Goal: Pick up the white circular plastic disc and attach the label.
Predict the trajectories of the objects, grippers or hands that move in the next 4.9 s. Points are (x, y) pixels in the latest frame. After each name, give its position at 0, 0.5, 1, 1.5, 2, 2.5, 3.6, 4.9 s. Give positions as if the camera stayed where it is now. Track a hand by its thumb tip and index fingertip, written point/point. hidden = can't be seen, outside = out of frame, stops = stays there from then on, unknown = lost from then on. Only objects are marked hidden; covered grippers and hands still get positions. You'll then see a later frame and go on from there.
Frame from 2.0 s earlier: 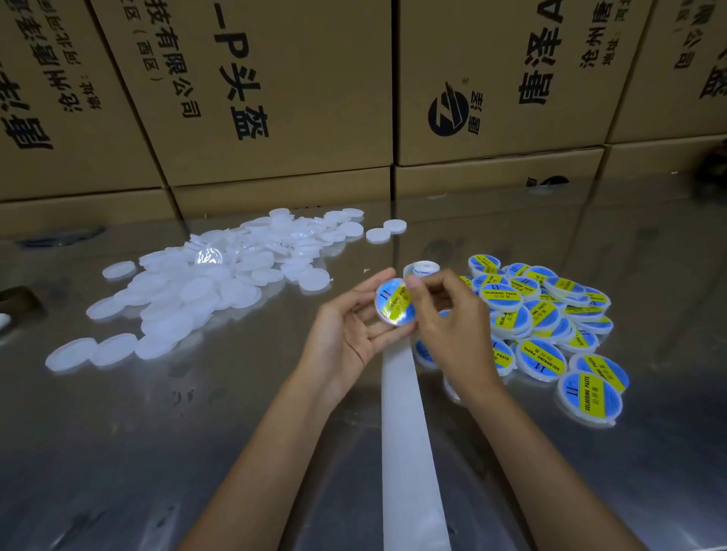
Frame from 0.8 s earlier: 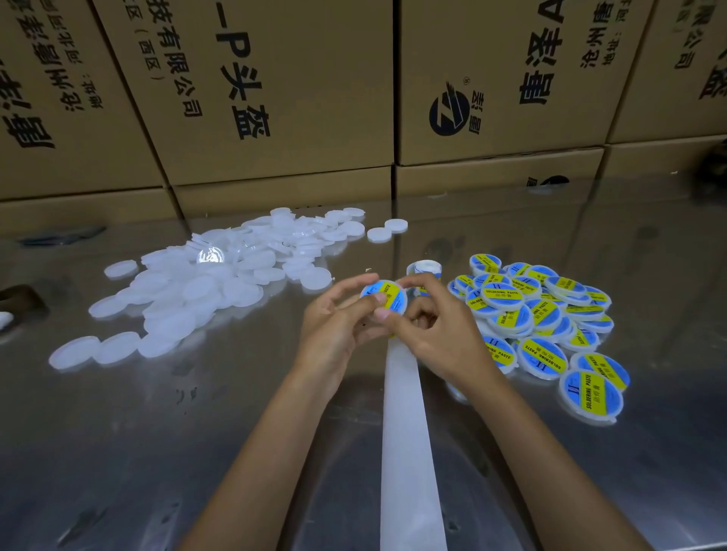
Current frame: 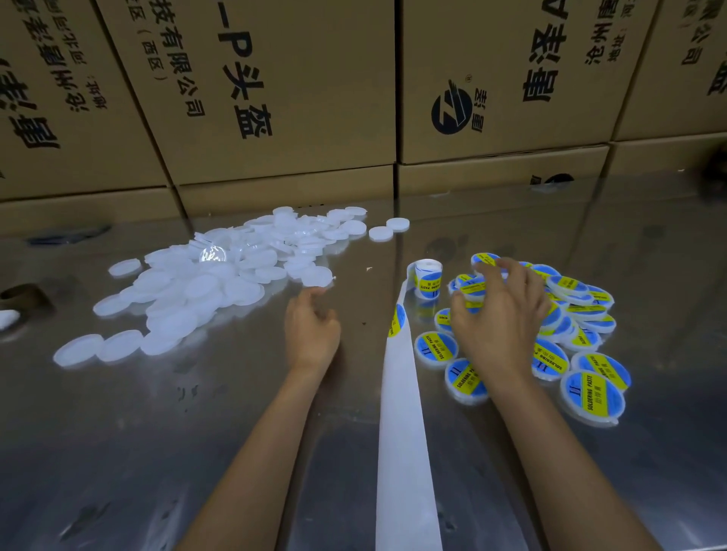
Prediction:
white plastic disc with blue and yellow label: (461, 311) (506, 319) stops
white plastic disc: (317, 276) (320, 271) (308, 274) (367, 304) (370, 297) (374, 305) (392, 298) (413, 300)
label roll with white backing strip: (398, 354) (398, 354) (397, 346) (413, 352) (400, 356) (409, 361) (398, 358) (398, 358)
round blue and yellow label: (396, 322) (396, 322) (396, 323) (406, 327) (395, 334) (398, 334) (407, 299) (413, 300)
left hand: (323, 312)/(323, 288) (328, 276)/(305, 261) (290, 271)/(303, 275) (366, 311)/(370, 293) (367, 302)/(374, 282) (371, 311)/(380, 291) (376, 300)/(392, 277) (398, 299)/(414, 276)
right hand: (461, 292)/(477, 270) (409, 309)/(409, 295) (396, 319)/(399, 286) (409, 318)/(400, 304) (397, 323)/(388, 305) (399, 321)/(386, 314) (399, 301)/(414, 284) (429, 275)/(435, 294)

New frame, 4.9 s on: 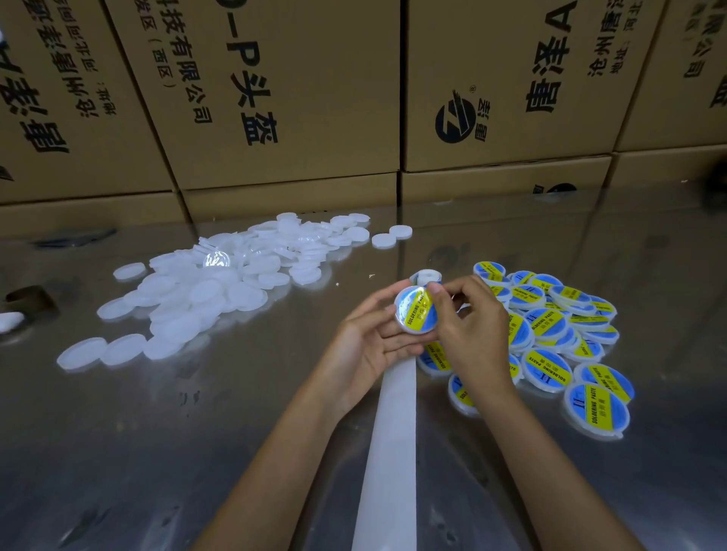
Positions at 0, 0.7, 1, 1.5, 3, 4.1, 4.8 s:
white plastic disc: (416, 309) (401, 300) (403, 304) (401, 304) hidden hidden (484, 319)
white plastic disc: (304, 273) (304, 273) (304, 273) (304, 273) (304, 273) (298, 277) (334, 306)
round blue and yellow label: (416, 309) (401, 300) (403, 304) (401, 304) hidden hidden (484, 319)
left hand: (400, 307)/(417, 284) (385, 301)/(397, 276) (386, 302)/(398, 279) (381, 302)/(397, 280) (306, 309)/(315, 292) (314, 269)/(275, 267) (338, 320)/(333, 287)
right hand: (432, 284)/(438, 303) (382, 315)/(408, 293) (422, 290)/(418, 293) (405, 296)/(416, 295) (421, 315)/(423, 294) (419, 314)/(420, 294) (407, 343)/(395, 300)

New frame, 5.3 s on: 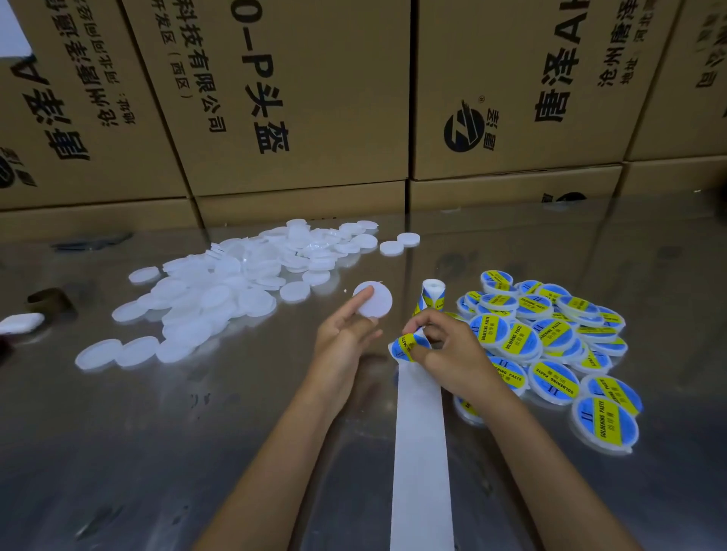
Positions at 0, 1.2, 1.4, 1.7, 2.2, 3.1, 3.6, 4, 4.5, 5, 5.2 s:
white plastic disc: (371, 299) (389, 318) (380, 307) (405, 310) (417, 312) (426, 318) (422, 313) (421, 314) (413, 309) stops
round blue and yellow label: (410, 347) (419, 308) (421, 310) (422, 310) (420, 311) (426, 318) (422, 313) (421, 314) (413, 309) stops
left hand: (375, 318)/(375, 290) (376, 334)/(393, 309) (372, 322)/(371, 284) (401, 324)/(396, 290) (407, 327)/(406, 290) (417, 334)/(422, 297) (410, 329)/(414, 293) (404, 322)/(410, 294) (397, 319)/(402, 290) stops
right hand: (407, 346)/(407, 340) (418, 313)/(421, 297) (417, 314)/(422, 298) (416, 313)/(423, 297) (415, 314)/(421, 300) (442, 289)/(449, 319) (419, 296)/(436, 311) (441, 296)/(444, 314) (431, 299)/(430, 303) (409, 310)/(426, 305) (421, 305)/(432, 304)

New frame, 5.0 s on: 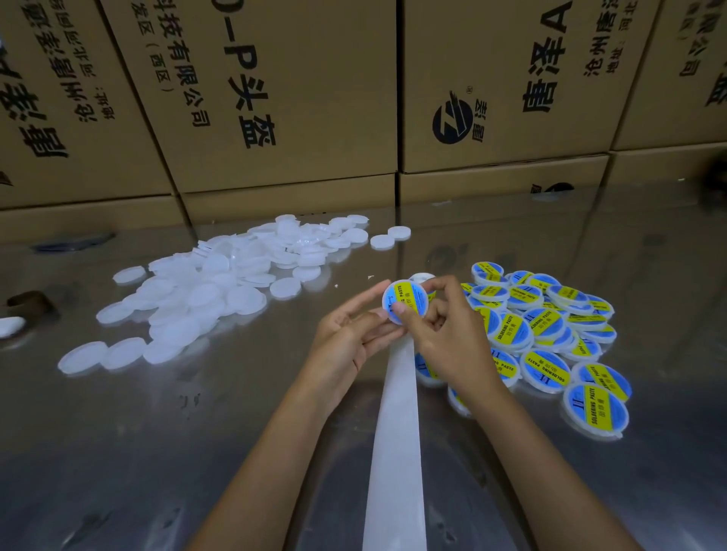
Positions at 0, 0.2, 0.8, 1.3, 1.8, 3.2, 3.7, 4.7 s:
white plastic disc: (404, 302) (409, 301) (527, 295) (507, 299) stops
white plastic disc: (285, 289) (285, 289) (285, 289) (291, 288) (294, 283) (371, 306) (372, 313) (396, 310)
label roll with white backing strip: (401, 362) (401, 362) (401, 362) (401, 362) (405, 345) (417, 365) (413, 366) (393, 364)
round blue and yellow label: (404, 302) (409, 301) (527, 295) (507, 299) stops
round blue and yellow label: hidden hidden (400, 325) (400, 325) (400, 324) (407, 332) (404, 336) (410, 309)
left hand: (388, 313)/(392, 284) (389, 313)/(393, 284) (357, 315)/(358, 293) (298, 294)/(292, 282) (306, 287)/(287, 270) (371, 307)/(376, 284) (372, 313)/(378, 292) (381, 310)/(402, 286)
right hand: (400, 303)/(417, 297) (412, 298)/(423, 296) (525, 295)/(537, 285) (433, 311)/(425, 307) (411, 311)/(417, 303) (409, 328)/(395, 318) (408, 329)/(395, 324) (404, 312)/(419, 293)

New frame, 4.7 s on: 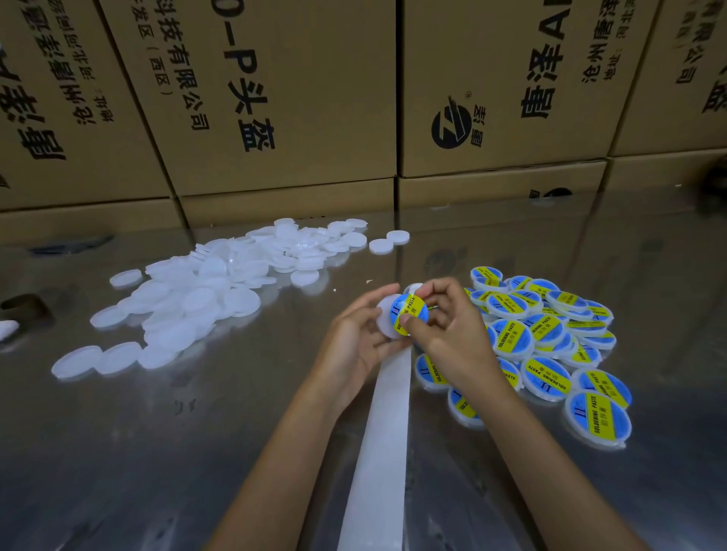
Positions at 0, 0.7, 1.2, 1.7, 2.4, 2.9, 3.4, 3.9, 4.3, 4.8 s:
white plastic disc: (395, 316) (406, 315) (410, 313) (408, 315) (400, 312) (397, 312) (390, 320) (435, 286) (491, 306) (472, 304)
round blue and yellow label: (409, 315) (407, 314) (410, 313) (408, 315) (400, 312) (398, 312) (390, 320) (435, 286) (491, 305) (472, 304)
left hand: (380, 315)/(401, 292) (389, 314)/(409, 289) (388, 306)/(408, 287) (391, 303)/(408, 289) (381, 300)/(402, 288) (381, 302)/(397, 288) (392, 306)/(396, 294) (382, 300)/(379, 277) (346, 309)/(359, 299) (305, 289)/(303, 279)
right hand: (403, 318)/(418, 299) (399, 319)/(414, 300) (396, 306)/(425, 311) (400, 301)/(429, 312) (382, 319)/(416, 303) (386, 318)/(413, 303) (405, 306)/(411, 314) (424, 295)/(455, 285) (479, 309)/(515, 294) (392, 332)/(395, 313)

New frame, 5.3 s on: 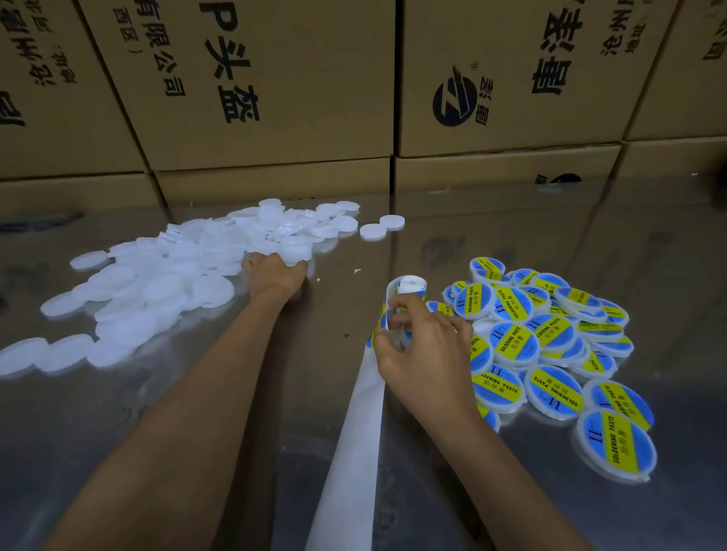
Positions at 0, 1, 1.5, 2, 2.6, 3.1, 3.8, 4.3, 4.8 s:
white plastic disc: (294, 257) (313, 307) (334, 307) (343, 316) (346, 319) (372, 327) (368, 318) (384, 329) (379, 335)
label roll with white backing strip: (371, 366) (397, 391) (397, 393) (388, 403) (383, 388) stops
round blue and yellow label: (378, 329) (390, 343) (391, 344) (382, 351) (389, 320) (384, 320) (373, 313) (389, 322) (384, 328)
left hand: (300, 258)/(276, 261) (328, 305)/(321, 271) (346, 302)/(344, 275) (354, 310)/(354, 281) (342, 303)/(362, 290) (344, 278)/(396, 292) (344, 278)/(386, 289) (358, 287)/(403, 298) (356, 283)/(404, 302)
right hand: (384, 329)/(386, 302) (390, 342)/(378, 324) (388, 340)/(378, 328) (378, 348)/(366, 341) (385, 323)/(396, 303) (377, 323)/(388, 302) (366, 321)/(404, 273) (407, 296)/(417, 316) (389, 303)/(418, 324)

